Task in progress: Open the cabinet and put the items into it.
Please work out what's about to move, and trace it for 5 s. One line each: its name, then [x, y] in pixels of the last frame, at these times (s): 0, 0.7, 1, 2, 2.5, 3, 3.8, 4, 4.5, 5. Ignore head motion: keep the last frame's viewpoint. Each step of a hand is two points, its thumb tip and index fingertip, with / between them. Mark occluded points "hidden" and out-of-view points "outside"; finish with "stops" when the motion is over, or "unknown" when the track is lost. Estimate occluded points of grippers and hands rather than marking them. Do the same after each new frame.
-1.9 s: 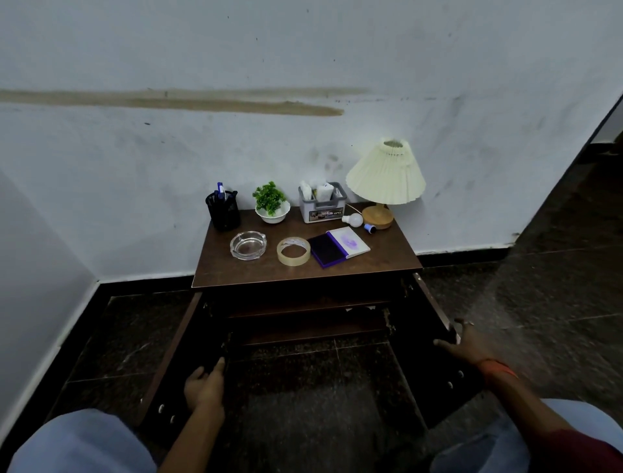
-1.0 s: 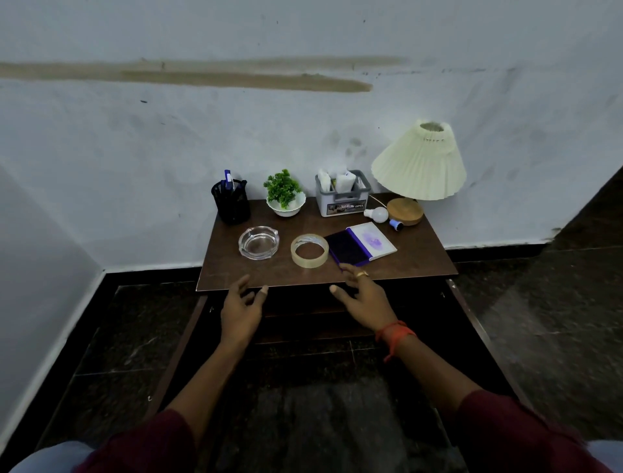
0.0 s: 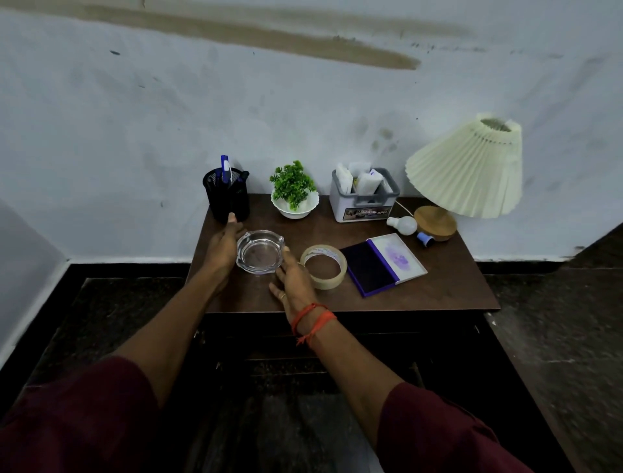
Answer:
clear glass ashtray: [260, 252] [257, 286] [263, 313] [267, 341] hidden hidden hidden hidden hidden hidden
roll of tan tape: [323, 266] [323, 266] [323, 266] [323, 266] [323, 266] [323, 266] [323, 266] [323, 266] [324, 277] [325, 329]
left hand: [235, 213]/[249, 226] [229, 258]/[242, 263] [232, 295]/[241, 290] [224, 340]/[234, 334] unknown
right hand: [281, 248]/[273, 250] [282, 285]/[270, 280] [295, 314]/[285, 305] [288, 339]/[279, 337] unknown

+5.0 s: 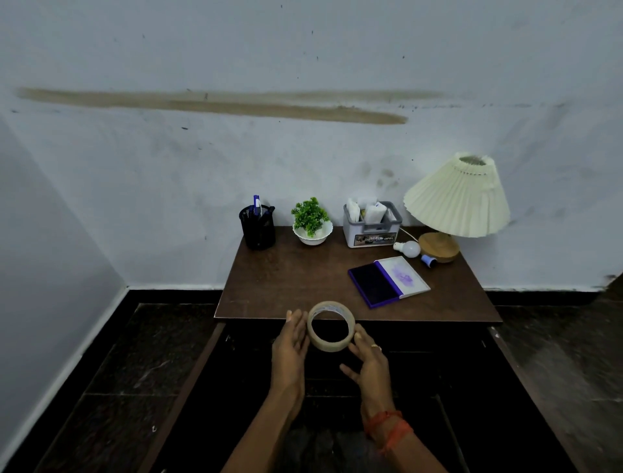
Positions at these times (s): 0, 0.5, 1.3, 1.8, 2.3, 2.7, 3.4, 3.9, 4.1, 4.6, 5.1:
roll of tan tape: [331, 326] [330, 360] [323, 341] [320, 334] stops
purple ink pad with white lid: [388, 281] [388, 281] [388, 281] [388, 281] [388, 281] [388, 281] [388, 281] [380, 282] [380, 285] [384, 291] [411, 329]
left hand: [295, 317]/[299, 310] [291, 354]/[298, 346] [300, 325]/[306, 326] [308, 330]/[318, 321] [344, 346]/[349, 338] [358, 317]/[363, 308] [355, 281]/[354, 277] [354, 281]/[355, 278] [353, 281]/[356, 278] [353, 290]/[356, 285] [373, 328]/[382, 326]
right hand: [356, 335]/[353, 323] [357, 367]/[352, 356] [340, 338]/[336, 336] [347, 342]/[347, 336] [395, 346]/[387, 337] [437, 306]/[427, 303] [435, 275]/[433, 278] [425, 267]/[414, 264] [420, 274]/[407, 272] [406, 289]/[401, 294] [427, 342]/[426, 331]

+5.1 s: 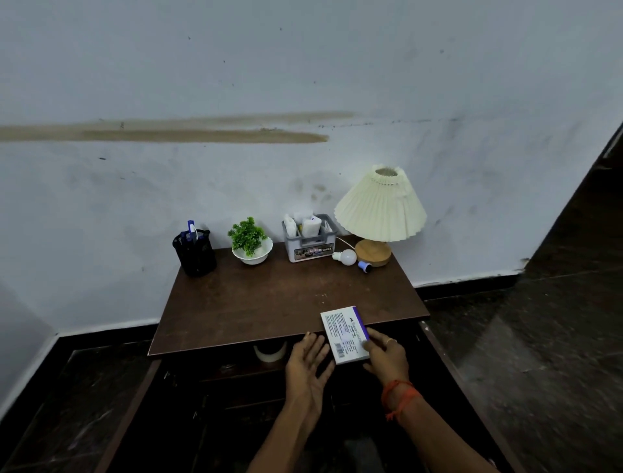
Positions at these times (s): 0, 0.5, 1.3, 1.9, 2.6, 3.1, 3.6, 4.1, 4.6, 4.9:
purple ink pad with white lid: [347, 335] [383, 368] [368, 347] [366, 342] stops
white light bulb: [346, 257] [346, 257] [346, 257] [346, 257] [346, 257] [346, 257] [346, 257] [342, 259] [340, 280] [337, 307]
left hand: [309, 339]/[319, 336] [345, 369]/[355, 367] [337, 341]/[347, 336] [336, 334]/[345, 329] [347, 335]/[357, 334] [339, 295]/[347, 293] [330, 264]/[334, 262] [332, 261]/[338, 257] [328, 282]/[336, 279] [326, 310]/[336, 305]
right hand: [363, 344]/[363, 333] [397, 382]/[398, 367] [377, 350]/[379, 341] [382, 348]/[381, 342] [379, 343]/[380, 330] [370, 304]/[369, 288] [357, 262]/[356, 250] [348, 267]/[348, 266] [348, 292]/[345, 275] [346, 324]/[342, 302]

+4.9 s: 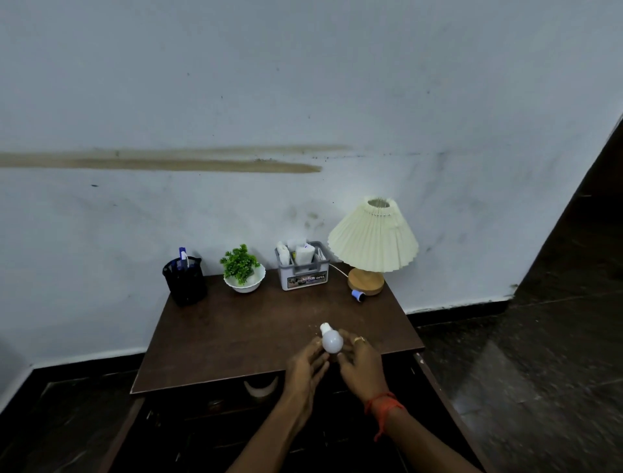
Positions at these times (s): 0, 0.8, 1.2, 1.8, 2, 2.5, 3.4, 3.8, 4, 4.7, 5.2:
white light bulb: [331, 339] [326, 421] [303, 402] [295, 389] [292, 385] [287, 376] stops
left hand: [320, 344]/[329, 338] [311, 426]/[320, 419] [298, 416]/[305, 403] [279, 402]/[287, 397] [275, 397]/[284, 392] [307, 410]/[301, 386] [356, 341]/[349, 316] [354, 324]/[353, 301] [357, 322]/[356, 300] [342, 307]/[339, 287] [349, 308]/[348, 293]
right hand: [340, 357]/[336, 334] [341, 448]/[331, 417] [314, 425]/[306, 402] [299, 393]/[304, 392] [295, 392]/[299, 384] [319, 407]/[316, 378] [373, 323]/[373, 302] [370, 303]/[367, 295] [366, 302]/[365, 298] [367, 306]/[364, 298] [365, 313]/[360, 298]

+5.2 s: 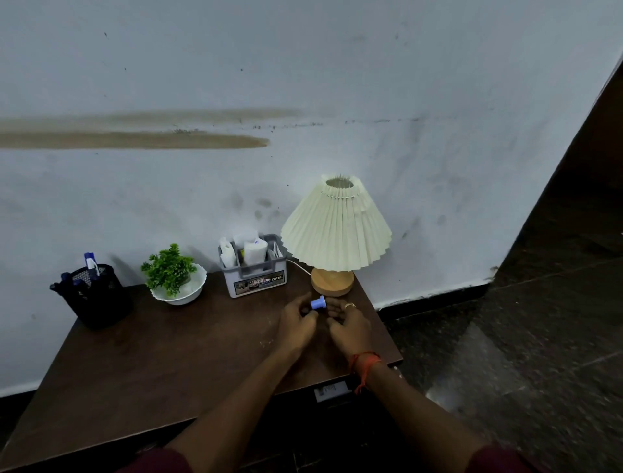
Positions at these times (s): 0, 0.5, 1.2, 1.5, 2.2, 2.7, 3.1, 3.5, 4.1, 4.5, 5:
small blue rubber stamp: [318, 303] [318, 321] [303, 380] [305, 418] [296, 405] [296, 402] stops
left hand: [311, 316]/[310, 296] [311, 329]/[311, 313] [300, 403]/[304, 379] [300, 454]/[303, 419] [295, 436]/[299, 412] [271, 441]/[269, 424] [261, 443]/[262, 425] [266, 452]/[260, 424] [232, 392]/[231, 356] [233, 333]/[223, 299] [237, 314]/[228, 283]
right hand: [330, 322]/[324, 302] [317, 321]/[321, 311] [301, 402]/[295, 373] [300, 438]/[293, 415] [292, 410]/[292, 403] [304, 443]/[309, 414] [314, 400]/[306, 398] [309, 448]/[305, 428] [293, 374]/[288, 356] [285, 313]/[292, 289] [275, 298]/[276, 277]

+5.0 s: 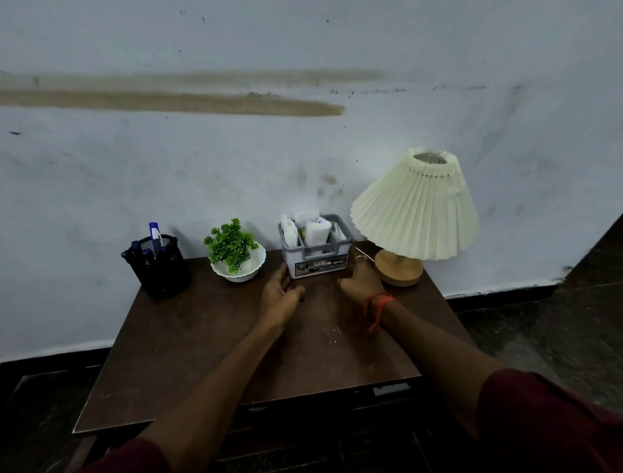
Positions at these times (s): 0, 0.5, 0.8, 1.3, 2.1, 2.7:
left hand: [300, 297]/[289, 264] [301, 303]/[293, 264] [300, 304]/[295, 264] [272, 317]/[257, 285] [227, 297]/[218, 256] [230, 302]/[221, 261]
right hand: [340, 284]/[340, 260] [342, 295]/[346, 260] [341, 293]/[347, 258] [323, 306]/[325, 277] [252, 298]/[257, 258] [245, 302]/[262, 264]

